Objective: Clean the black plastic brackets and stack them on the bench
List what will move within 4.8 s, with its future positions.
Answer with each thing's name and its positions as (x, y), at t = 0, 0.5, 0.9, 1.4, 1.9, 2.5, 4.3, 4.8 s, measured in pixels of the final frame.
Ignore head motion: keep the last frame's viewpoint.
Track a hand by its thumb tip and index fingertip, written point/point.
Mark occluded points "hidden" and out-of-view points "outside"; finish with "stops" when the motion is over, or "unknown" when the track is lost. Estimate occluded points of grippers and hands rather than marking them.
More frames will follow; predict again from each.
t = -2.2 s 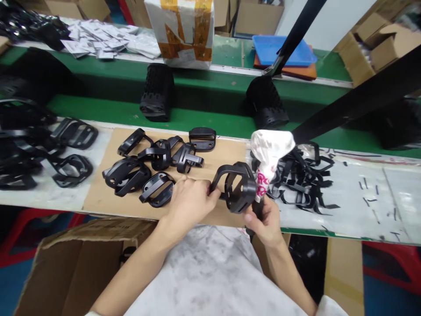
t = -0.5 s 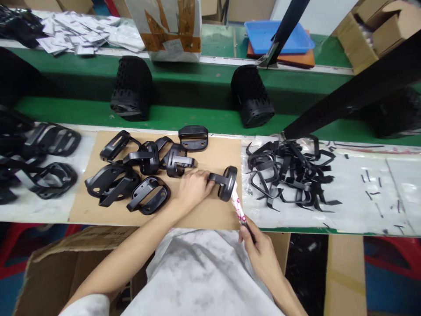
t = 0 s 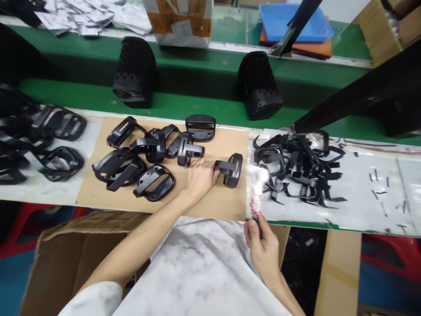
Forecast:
mallet with white-wrapped head: (255, 209) (250, 205) (248, 204) (250, 189) (240, 178) stops
black plastic bracket with handle: (230, 169) (231, 169) (231, 169) (224, 178) (225, 205) (234, 202) outside outside
left hand: (214, 169)/(212, 170) (214, 169)/(212, 170) (215, 169)/(212, 170) (224, 175)/(227, 183) (230, 185)/(223, 192) (199, 190)/(207, 206) outside outside
right hand: (249, 220)/(246, 210) (245, 218)/(245, 205) (246, 215)/(246, 204) (248, 201)/(249, 183) (244, 200)/(234, 185) (245, 185)/(240, 169) unknown

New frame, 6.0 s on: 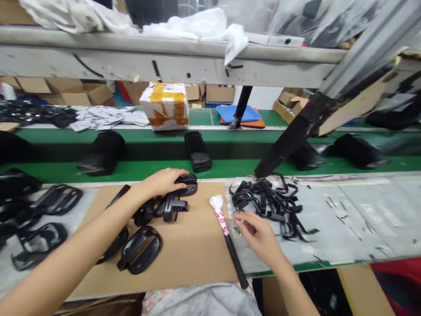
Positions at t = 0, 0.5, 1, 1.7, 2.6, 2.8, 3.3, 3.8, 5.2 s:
black plastic bracket with handle: (185, 184) (194, 166) (193, 234) (206, 232) (219, 246) (219, 246) (217, 244) (221, 244) (214, 243)
curved black plastic strip: hidden (253, 201) (249, 201) (209, 246) hidden hidden hidden hidden hidden
left hand: (185, 183)/(189, 175) (188, 165)/(191, 158) (190, 211)/(195, 218) (196, 220)/(202, 218) (211, 236)/(210, 226) (208, 236)/(210, 234) (211, 234)/(211, 228) (213, 233)/(214, 229) (203, 228)/(205, 229)
right hand: (237, 221)/(230, 218) (247, 201)/(250, 205) (264, 206)/(260, 206) (220, 252)/(206, 248) (212, 256)/(215, 219) (212, 257)/(213, 221) (210, 249)/(219, 212) (215, 254)/(221, 222) (208, 255)/(213, 221)

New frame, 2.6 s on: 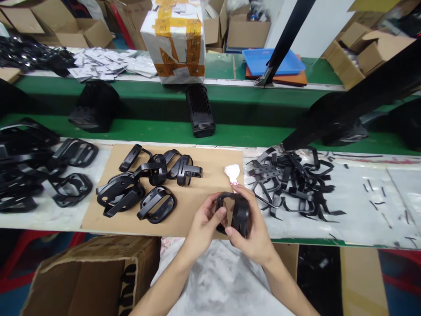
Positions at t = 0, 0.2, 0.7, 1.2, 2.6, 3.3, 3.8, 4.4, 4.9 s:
black plastic bracket with handle: (234, 215) (233, 215) (231, 213) (236, 213) (229, 212) (240, 221) (241, 211) (240, 214) (224, 209)
left hand: (228, 206)/(226, 196) (224, 206)/(225, 203) (227, 204)/(227, 197) (230, 204)/(230, 199) (218, 197)/(220, 198) (221, 199)/(223, 215) (214, 205)/(224, 212) (223, 213)/(226, 221) (221, 211)/(217, 210)
right hand: (227, 225)/(234, 190) (227, 225)/(231, 192) (225, 218)/(238, 184) (230, 223)/(239, 194) (223, 223)/(232, 192) (239, 239)/(236, 199) (244, 222)/(237, 185) (246, 218)/(236, 184) (217, 222)/(211, 191)

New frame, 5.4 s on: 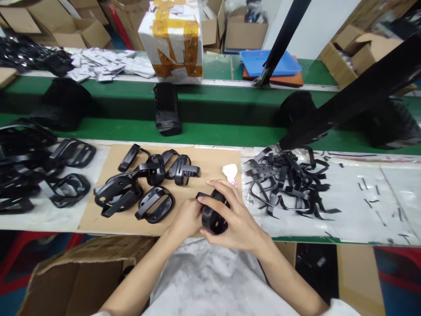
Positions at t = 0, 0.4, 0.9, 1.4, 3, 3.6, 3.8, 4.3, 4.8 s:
mallet with white-wrapped head: (234, 186) (235, 196) (254, 218) (238, 222) (270, 200) (254, 203) (242, 207) (243, 186) (244, 183)
black plastic bracket with handle: (213, 212) (210, 210) (214, 197) (222, 190) (213, 195) (206, 198) (214, 194) (227, 200) (227, 197)
right hand: (207, 224)/(200, 199) (233, 211)/(231, 195) (258, 227)/(250, 220) (243, 233)/(237, 222) (255, 217)/(260, 200) (235, 217)/(240, 199) (229, 215)/(230, 214) (233, 192)/(237, 201) (232, 190)/(233, 197)

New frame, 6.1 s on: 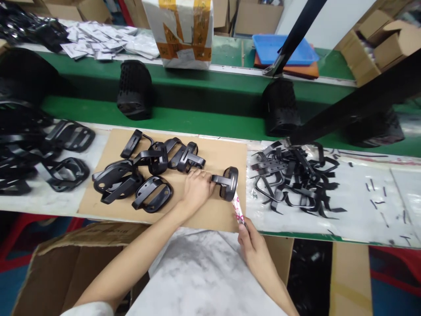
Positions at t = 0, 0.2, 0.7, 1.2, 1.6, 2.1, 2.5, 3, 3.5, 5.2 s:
mallet with white-wrapped head: (240, 218) (240, 218) (245, 213) (240, 212) (238, 212) (247, 201) (241, 197) (236, 193) stops
black plastic bracket with handle: (227, 183) (228, 183) (227, 178) (227, 176) (228, 176) (210, 193) (204, 199) (227, 208) (261, 196) (255, 206)
left hand: (211, 180)/(210, 181) (212, 179)/(210, 180) (213, 178)/(211, 179) (212, 177)/(210, 177) (212, 176)/(210, 176) (223, 201)/(223, 191) (213, 206)/(220, 200) (222, 193)/(218, 203) (228, 204)/(223, 196) (216, 201)/(221, 211)
right hand: (239, 226)/(234, 220) (239, 224)/(234, 220) (250, 219)/(244, 219) (242, 218)/(239, 223) (239, 217)/(239, 229) (244, 210)/(244, 198) (238, 204)/(235, 192) (245, 206)/(234, 203) (240, 201)/(232, 215) (230, 217)/(229, 236)

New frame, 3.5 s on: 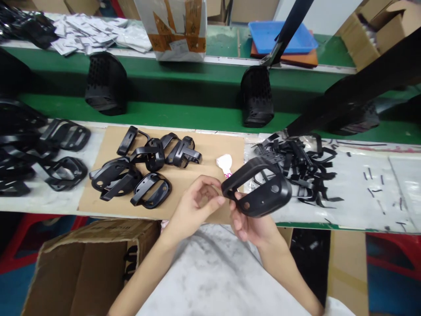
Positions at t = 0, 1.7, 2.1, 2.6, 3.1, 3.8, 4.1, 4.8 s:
black plastic bracket with handle: (258, 187) (251, 197) (253, 214) (244, 237) (222, 225) (234, 217) (250, 195) (240, 195)
left hand: (224, 197)/(220, 189) (213, 194)/(218, 203) (212, 197)/(216, 207) (213, 204)/(212, 202) (216, 199)/(219, 191) (219, 196)/(222, 188) (219, 193)/(223, 184) (210, 193)/(213, 204)
right hand: (237, 193)/(229, 207) (227, 209)/(227, 227) (221, 217)/(217, 228) (216, 214)/(214, 216) (222, 206)/(220, 195) (224, 201)/(225, 193) (227, 198)/(209, 200) (225, 205)/(225, 224)

